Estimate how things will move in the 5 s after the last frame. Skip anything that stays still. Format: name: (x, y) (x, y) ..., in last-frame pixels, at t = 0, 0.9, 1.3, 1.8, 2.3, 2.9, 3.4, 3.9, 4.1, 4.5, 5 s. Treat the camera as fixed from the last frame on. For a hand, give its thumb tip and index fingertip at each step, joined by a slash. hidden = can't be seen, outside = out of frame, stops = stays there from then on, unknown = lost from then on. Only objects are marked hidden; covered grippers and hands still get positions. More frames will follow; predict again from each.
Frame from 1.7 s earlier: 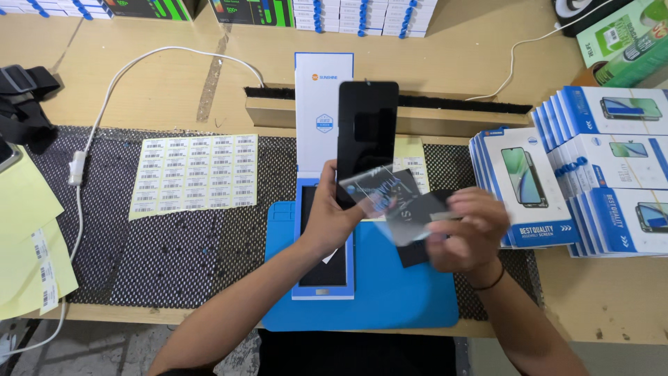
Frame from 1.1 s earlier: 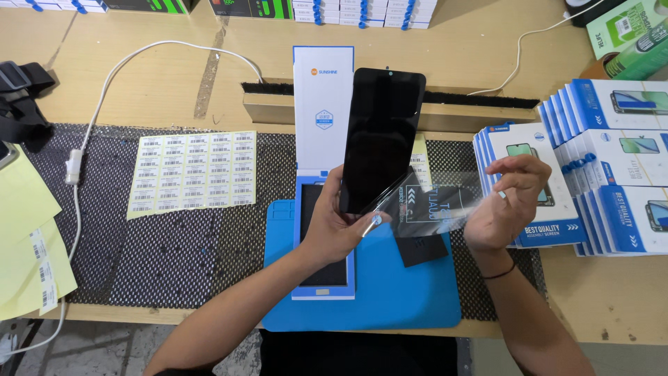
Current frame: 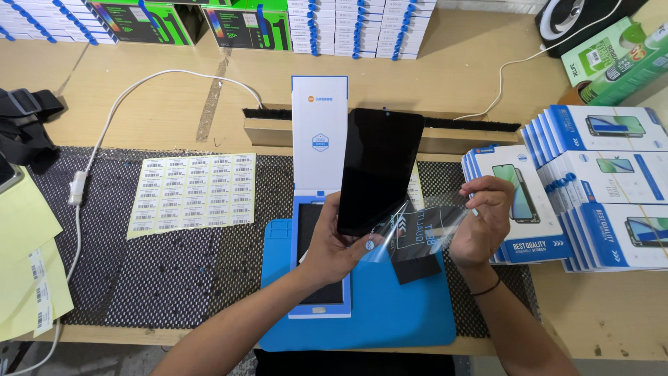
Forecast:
phone display panel with black front and blue back: (379, 171) (370, 165) (367, 157) (353, 150) (398, 174) (389, 228) (389, 231) (375, 233) (374, 230) (373, 223) (374, 228)
clear protective film with blue lettering: (421, 229) (414, 225) (397, 217) (341, 268) (408, 192) (396, 215) (395, 218) (380, 223) stops
left hand: (372, 238)/(358, 199) (373, 235)/(355, 191) (371, 226)/(354, 179) (367, 215)/(348, 177) (364, 217)/(373, 189) (351, 212)/(368, 214) (347, 204)/(369, 210) (336, 197)/(356, 208) stops
right hand: (477, 212)/(469, 212) (470, 213)/(464, 215) (441, 238)/(440, 237) (332, 324)/(335, 322) (468, 198)/(471, 210) (449, 189)/(437, 186) (456, 201)/(451, 208) (444, 214)/(442, 225) (441, 213)/(435, 222) (445, 210)/(437, 212) (438, 211)/(435, 214)

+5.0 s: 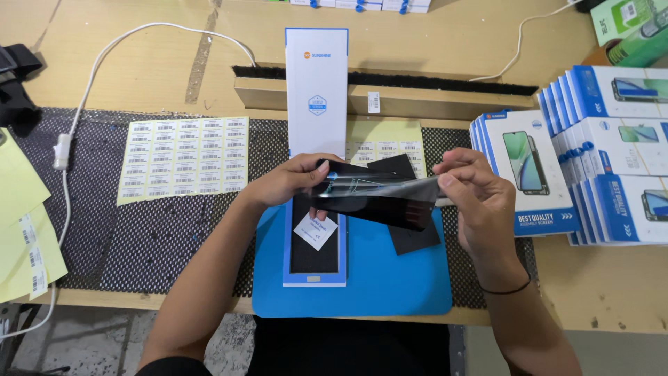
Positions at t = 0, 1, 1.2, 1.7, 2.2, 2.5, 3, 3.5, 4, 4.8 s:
phone display panel with black front and blue back: (373, 195) (379, 163) (385, 159) (385, 150) (381, 131) (380, 125) (378, 131) (374, 131) (382, 136) (395, 148)
clear protective film with blue lettering: (377, 188) (382, 169) (388, 164) (391, 157) (387, 149) (390, 162) (381, 190) (382, 190) (398, 161) (399, 151)
left hand: (330, 165)/(354, 178) (337, 172)/(357, 155) (337, 166)/(354, 152) (340, 169)/(353, 155) (344, 163)/(346, 146) (341, 165)/(343, 142) (326, 175)/(324, 152) (327, 174)/(322, 149) (352, 178)/(353, 154) (362, 188)/(367, 160)
right hand: (442, 178)/(439, 181) (443, 179)/(450, 182) (456, 167)/(459, 172) (467, 160)/(461, 165) (453, 163)/(454, 166) (464, 164)/(463, 168) (446, 210)/(451, 206) (447, 206)/(447, 204) (469, 163)/(468, 171) (484, 135)/(476, 143)

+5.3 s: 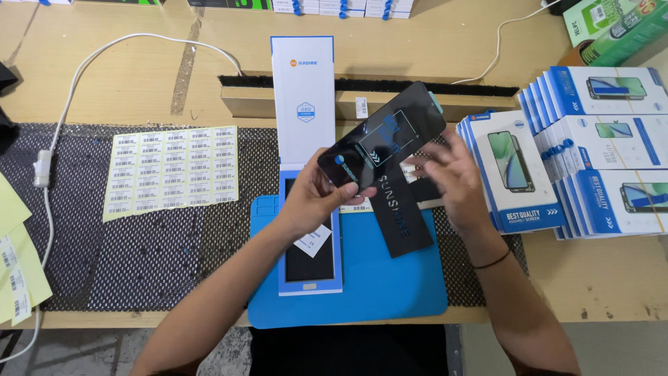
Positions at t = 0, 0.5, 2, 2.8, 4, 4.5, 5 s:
phone display panel with black front and blue back: (383, 139) (417, 146) (368, 212) (368, 212) (365, 218) (362, 215) (360, 214)
clear protective film with blue lettering: (386, 139) (417, 146) (368, 212) (368, 210) (365, 214) (365, 197) (356, 208)
black Sunshine card: (399, 209) (401, 217) (362, 264) stops
black squeegee with beige edge: (428, 193) (428, 193) (400, 196) (370, 231) (367, 245) (370, 202) (358, 171)
left hand: (359, 189)/(358, 158) (392, 243)/(383, 200) (363, 182)/(367, 165) (362, 168)/(362, 165) (364, 162)/(364, 159) (356, 174)/(360, 160) (373, 266)/(376, 234)
right hand: (431, 167)/(439, 128) (445, 158)/(436, 130) (394, 204)/(393, 190) (397, 238)/(391, 235) (372, 263)/(362, 253) (371, 217)/(362, 212) (374, 189)/(356, 178)

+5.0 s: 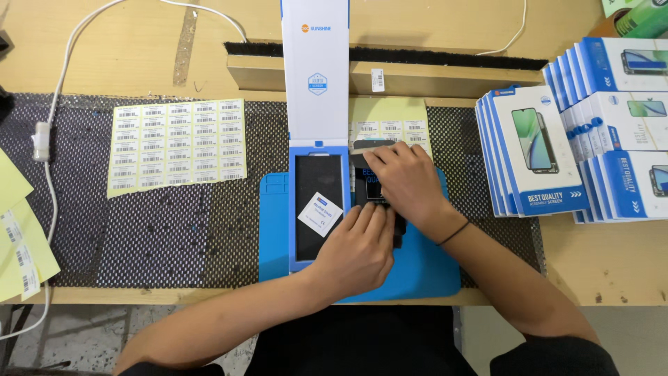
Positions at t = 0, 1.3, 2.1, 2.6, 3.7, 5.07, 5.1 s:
phone display panel with black front and blue back: (376, 192) (378, 190) (380, 188) (380, 188) (365, 160) (367, 171) (367, 170)
black Sunshine card: (375, 244) (375, 244) (375, 244) (375, 244) (381, 181) (419, 201) (419, 201)
black squeegee with beige edge: (375, 146) hidden (419, 199) (415, 176) hidden (461, 194) (461, 194)
left hand: (388, 246)/(392, 213) (367, 176)/(375, 157) (368, 172)/(374, 156) (383, 179)/(369, 158) (359, 153)/(371, 145) (368, 180)/(362, 145) (365, 181)/(363, 146)
right hand: (388, 166)/(369, 154) (361, 225)/(361, 203) (400, 213)/(401, 203) (392, 184)/(401, 179) (385, 191)/(379, 157) (391, 201)/(384, 175) (391, 200)/(384, 175)

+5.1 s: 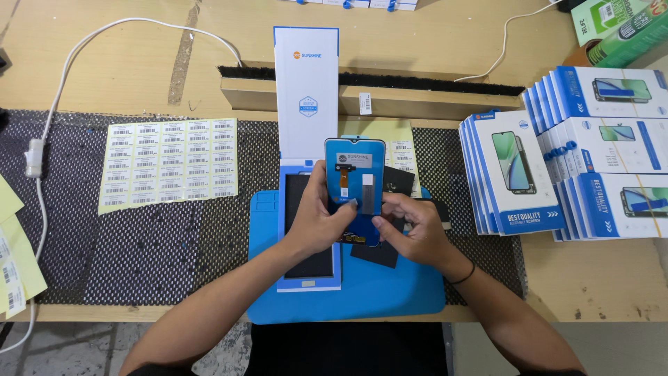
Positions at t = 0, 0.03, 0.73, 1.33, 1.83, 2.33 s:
phone display panel with black front and blue back: (354, 191) (354, 191) (362, 188) (368, 189) (381, 197) (389, 201)
left hand: (354, 200)/(349, 167) (352, 201)/(349, 167) (361, 195)/(357, 156) (351, 195)/(359, 144) (353, 208)/(360, 158) (355, 213)/(372, 164)
right hand: (376, 220)/(370, 196) (376, 220)/(370, 195) (380, 214)/(372, 195) (386, 211)/(379, 200) (375, 204)/(375, 200) (384, 203)/(392, 214)

